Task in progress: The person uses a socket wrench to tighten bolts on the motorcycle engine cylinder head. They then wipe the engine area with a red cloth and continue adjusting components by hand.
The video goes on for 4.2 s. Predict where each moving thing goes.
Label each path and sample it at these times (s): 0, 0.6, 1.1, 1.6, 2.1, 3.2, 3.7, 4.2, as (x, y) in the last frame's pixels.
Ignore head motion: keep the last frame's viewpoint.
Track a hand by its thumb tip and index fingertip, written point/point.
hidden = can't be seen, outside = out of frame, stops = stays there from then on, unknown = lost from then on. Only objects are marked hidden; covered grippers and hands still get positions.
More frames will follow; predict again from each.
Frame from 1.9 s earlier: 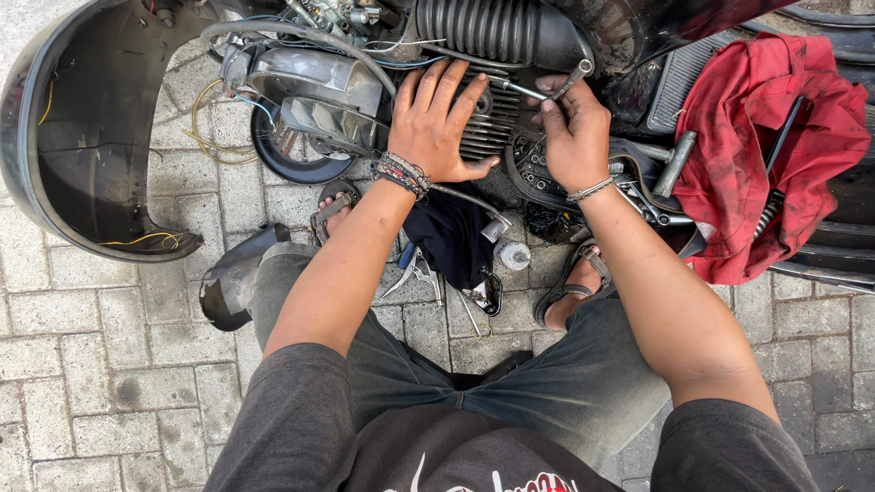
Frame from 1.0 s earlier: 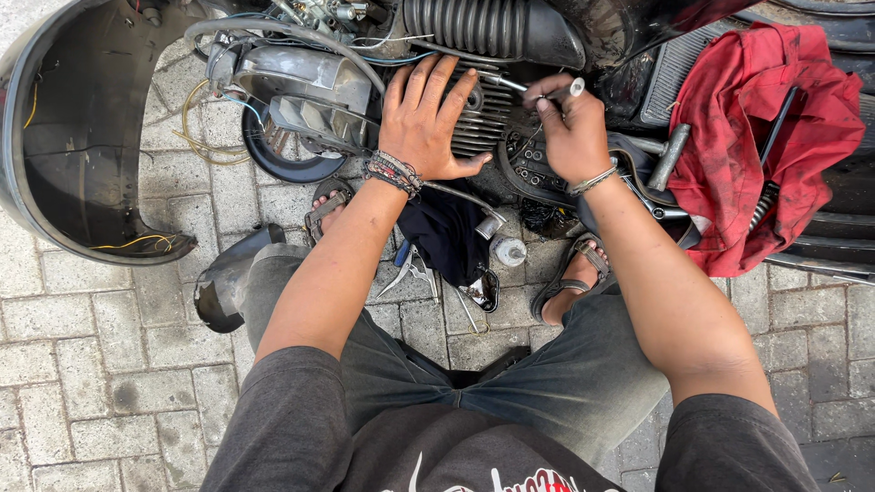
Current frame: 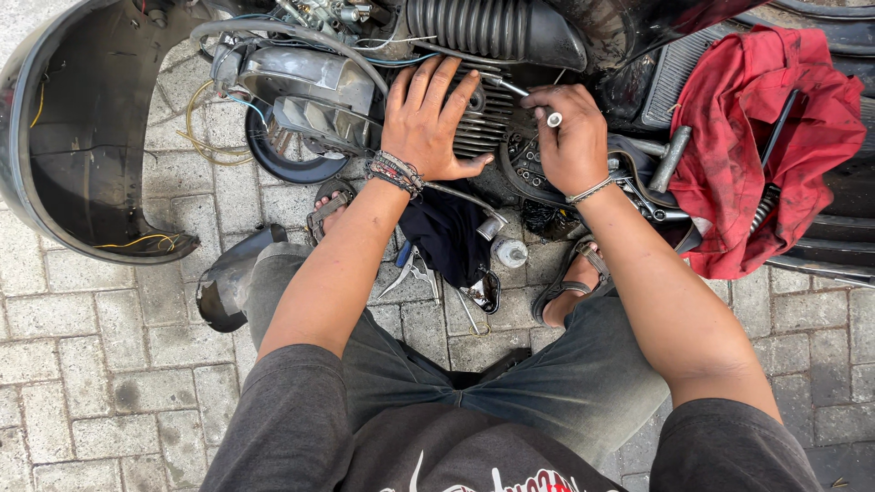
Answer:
right hand: (541, 106)/(525, 105) (539, 102)/(534, 84) (542, 104)/(526, 105) (535, 106)/(532, 89) (543, 106)/(522, 102) (543, 102)/(524, 95) (537, 102)/(528, 84) (543, 106)/(535, 92)

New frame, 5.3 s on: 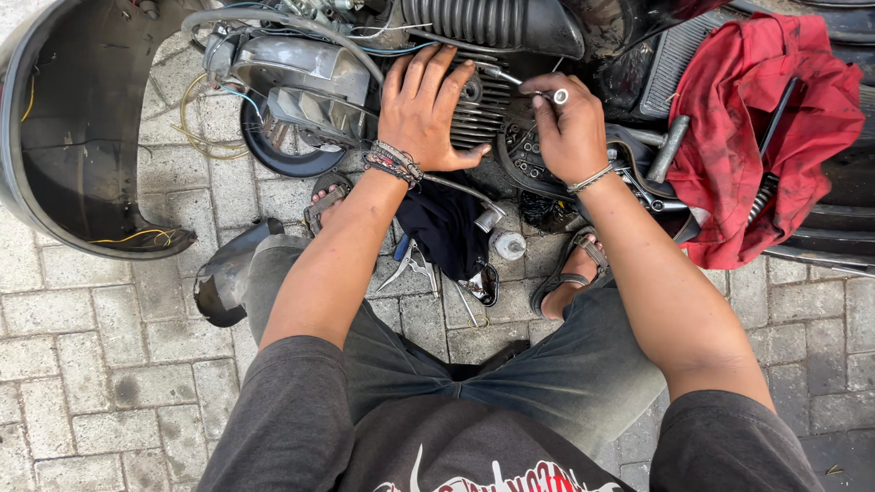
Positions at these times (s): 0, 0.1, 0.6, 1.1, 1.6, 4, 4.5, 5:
Y-shaped metal socket wrench: (539, 92) (536, 94) (539, 86) (535, 88) (541, 86) hidden hidden (629, 174)
left hand: (485, 143)/(469, 65) (487, 143)/(470, 65) (486, 143)/(469, 64) (487, 144)/(469, 64) (488, 143)/(472, 63) (567, 214)/(582, 189) (540, 218)/(545, 207) (442, 244)/(431, 247)
right hand: (540, 99)/(524, 90) (539, 99)/(519, 101) (538, 89)/(532, 72) (540, 91)/(530, 84) (537, 90)/(530, 81) unknown

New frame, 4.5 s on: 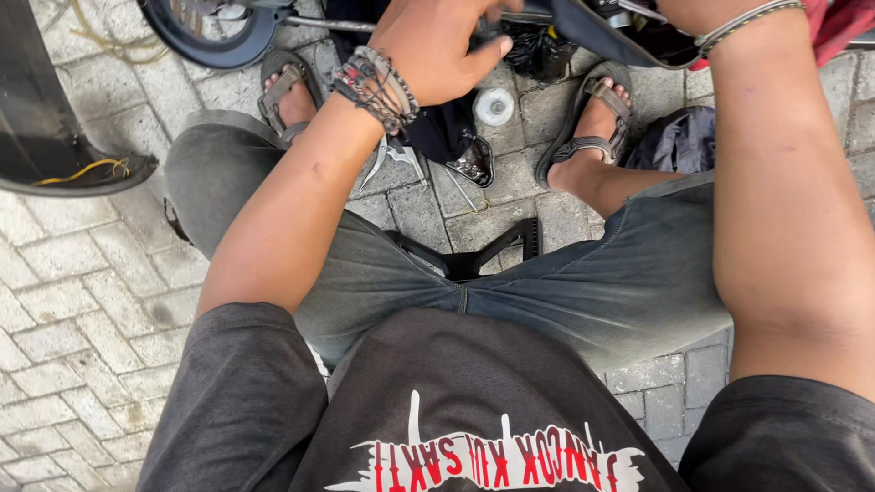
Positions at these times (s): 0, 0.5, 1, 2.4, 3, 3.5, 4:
dark navy cloth: (431, 126) (431, 126) (395, 64) (396, 76) (347, 52) (379, 25) (379, 25)
stained red cloth: (841, 25) (841, 25) (841, 25) (841, 25) (841, 25) (784, 5) outside
left hand: (495, 47)/(497, 26) (401, 117)/(392, 123) (398, 103)/(400, 95) (354, 92)/(343, 87) (302, 50)/(304, 62) (472, 74)/(427, 75) (616, 52)/outside

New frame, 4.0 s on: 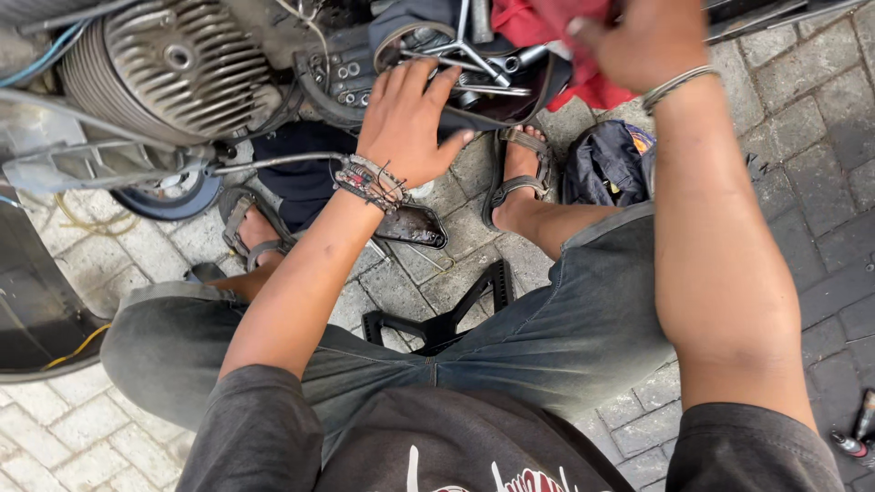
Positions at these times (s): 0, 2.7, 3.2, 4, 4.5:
stained red cloth: (574, 44) (547, 43) (590, 34) stops
left hand: (471, 134)/(457, 66) (425, 102)/(415, 77) (399, 126)/(411, 89) (333, 125)/(331, 92) (329, 166)/(322, 136)
right hand: (575, 27)/(607, 10) (536, 50)/(530, 48) (497, 119)/(493, 109) (394, 108)/(385, 82) (372, 86)/(380, 87)

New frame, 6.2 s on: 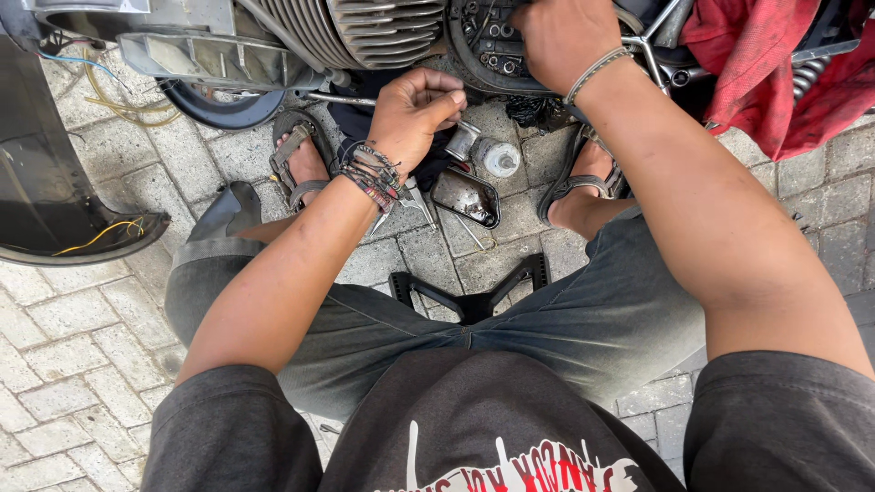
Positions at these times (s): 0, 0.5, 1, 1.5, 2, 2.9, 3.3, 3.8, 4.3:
left hand: (464, 96)/(461, 88) (462, 88)/(460, 82) (465, 90)/(464, 80) (478, 81)/(477, 74) (438, 75)/(439, 70) (424, 87)/(418, 84) (425, 88)/(421, 89) (422, 91)/(418, 99) (431, 94)/(429, 91)
right hand: (539, 38)/(525, 35) (533, 37)/(517, 33) (525, 32)/(515, 30) (516, 28)/(514, 15) outside outside outside outside outside

